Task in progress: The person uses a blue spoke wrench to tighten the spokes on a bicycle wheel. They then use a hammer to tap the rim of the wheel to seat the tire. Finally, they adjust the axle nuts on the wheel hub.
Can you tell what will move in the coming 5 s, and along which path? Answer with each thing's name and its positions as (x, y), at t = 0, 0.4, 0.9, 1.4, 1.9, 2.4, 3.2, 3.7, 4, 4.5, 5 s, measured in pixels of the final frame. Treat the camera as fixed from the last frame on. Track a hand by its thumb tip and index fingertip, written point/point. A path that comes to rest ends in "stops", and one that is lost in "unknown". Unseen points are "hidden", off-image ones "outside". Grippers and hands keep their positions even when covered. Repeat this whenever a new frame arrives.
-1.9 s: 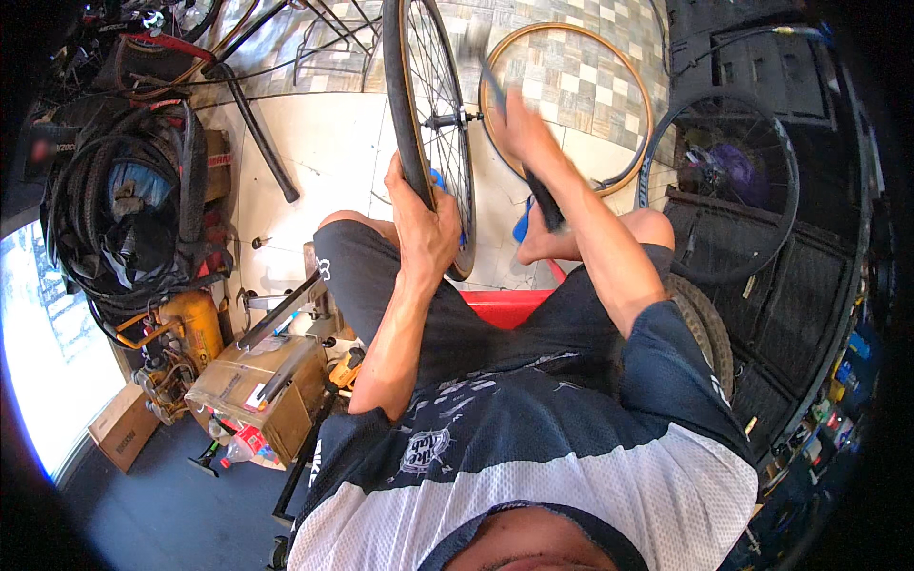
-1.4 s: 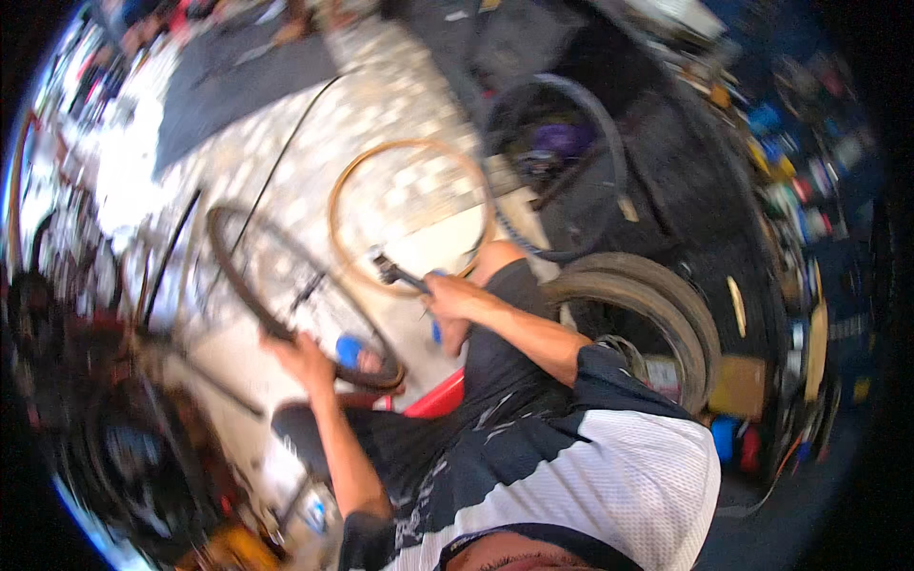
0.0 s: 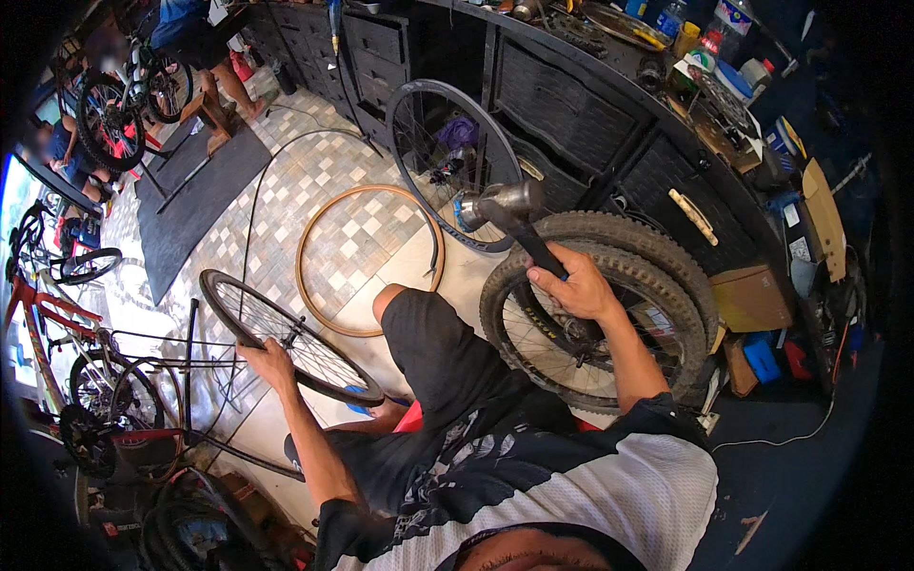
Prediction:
black bicycle wheel with tan-wall tire: (291, 337) (292, 337) (293, 336) (282, 340) (275, 337) (281, 342) (282, 368) (268, 370) (265, 369) stops
metal hammer with black handle: (526, 234) (519, 248) (539, 309) (786, 186) (839, 349) hidden hidden hidden hidden hidden hidden
small silver axle nut: hidden hidden hidden hidden hidden hidden (296, 346) (325, 355) (326, 354) (325, 349) (324, 342)
left hand: (265, 342)/(241, 337) (261, 332)/(237, 330) (254, 329)/(232, 327) (238, 324)/(216, 327) (221, 310)/(207, 316) (232, 318)/(215, 319) (257, 383)/(240, 380) (256, 403)/(244, 401) (256, 403)/(243, 401) (255, 401)/(242, 399) (256, 394)/(240, 390)
right hand: (529, 274)/(529, 268) (542, 278)/(546, 256) (562, 330)/(565, 310) (773, 212)/(797, 197) (830, 361)/(842, 359) (815, 319)/(822, 320) (316, 328)/(314, 307) (319, 360)/(322, 350) (320, 361)/(325, 354) (321, 352)/(311, 347) (316, 356)/(316, 344)

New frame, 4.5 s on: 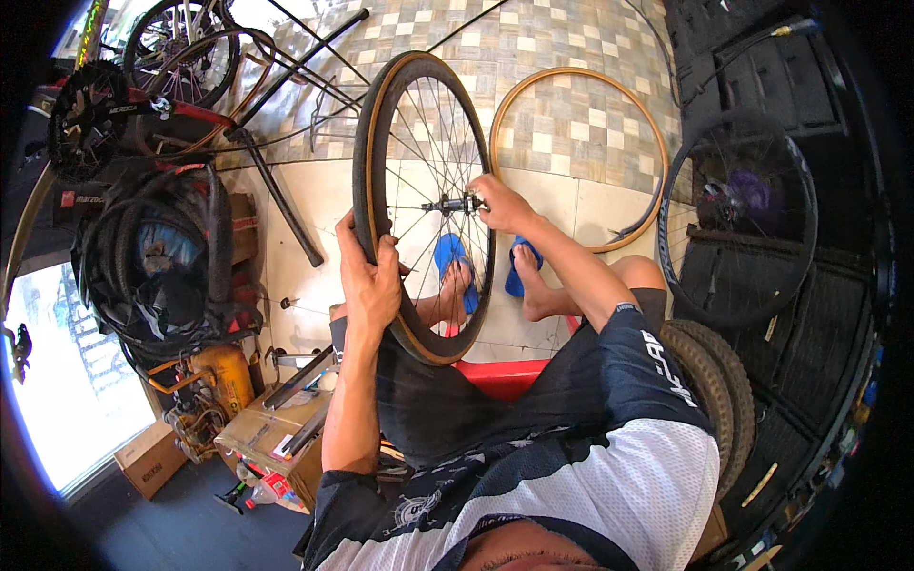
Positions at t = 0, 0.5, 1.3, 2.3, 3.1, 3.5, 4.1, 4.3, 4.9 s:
black bicycle wheel with tan-wall tire: (433, 206) (437, 203) (449, 207) (454, 205) (458, 206) (459, 203) (450, 206) stops
left hand: (386, 237)/(367, 212) (397, 231)/(375, 202) (411, 222)/(391, 189) (419, 215)/(400, 183) (426, 216)/(406, 180) (425, 215)/(405, 181) stops
right hand: (475, 203)/(470, 187) (469, 204)/(477, 188) (472, 184)/(475, 188) stops

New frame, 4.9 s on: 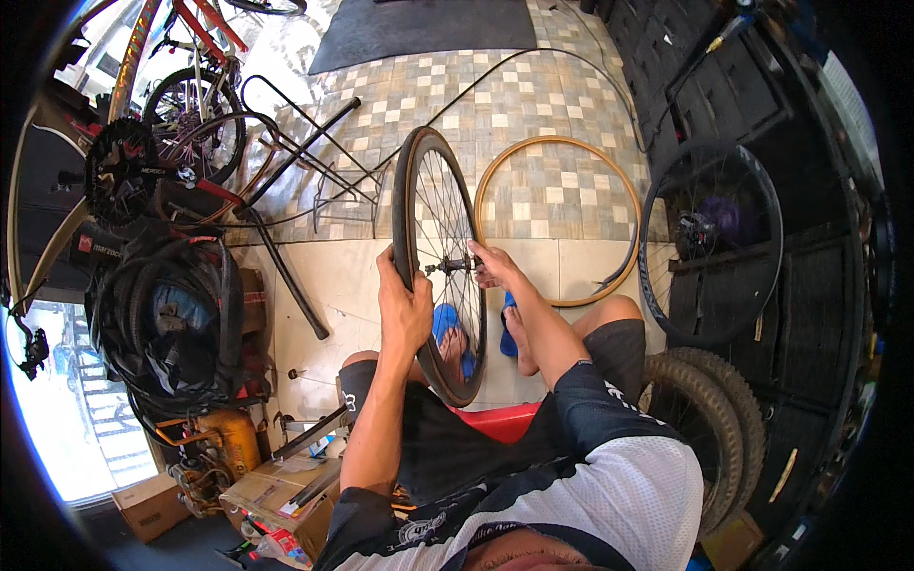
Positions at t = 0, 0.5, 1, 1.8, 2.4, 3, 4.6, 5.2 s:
black bicycle wheel with tan-wall tire: (443, 266) (450, 263) (462, 265) (490, 264) (471, 239) (450, 234) (448, 256) (464, 283)
small silver axle nut: (477, 261) (479, 262) (492, 255) (846, 327) hidden hidden hidden hidden
left hand: (417, 272)/(399, 246) (424, 267)/(407, 241) (433, 250)/(414, 221) (450, 200)/(430, 178) (450, 155)/(436, 129) (418, 154)/(402, 139) (437, 331)/(399, 304) (416, 214)/(391, 196)
right hand: (469, 253)/(473, 253) (470, 255)/(473, 252) (486, 254)/(495, 253) (841, 334)/(842, 320) unknown

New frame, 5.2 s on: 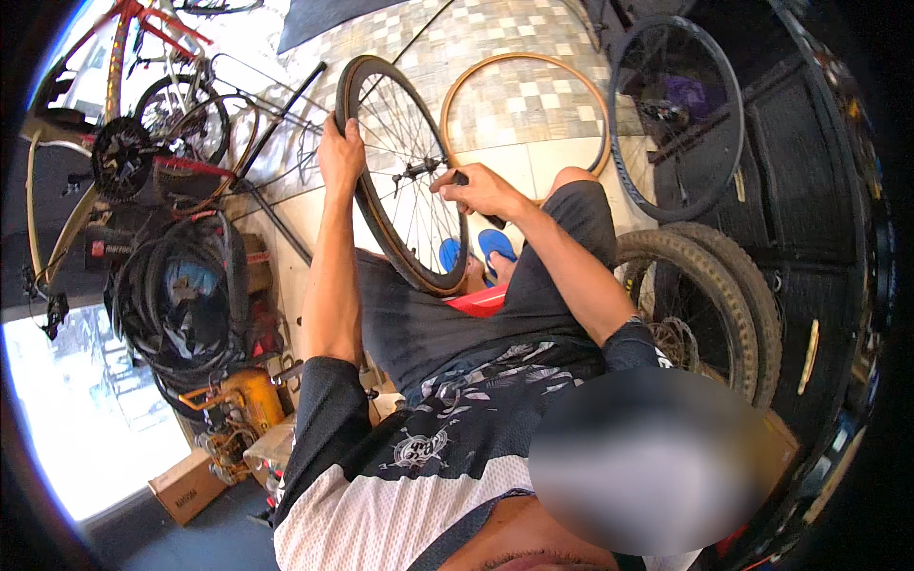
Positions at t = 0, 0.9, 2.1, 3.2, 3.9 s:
black-handled pliers: (476, 198) (461, 241) (475, 239) stops
left hand: (350, 119)/(332, 114) (363, 118)/(346, 114) (381, 105)/(358, 116) (386, 107)/(363, 114) (388, 109)/(364, 118)
right hand: (439, 193)/(434, 196) (423, 237)/(428, 243) (436, 239)/(443, 242) stops

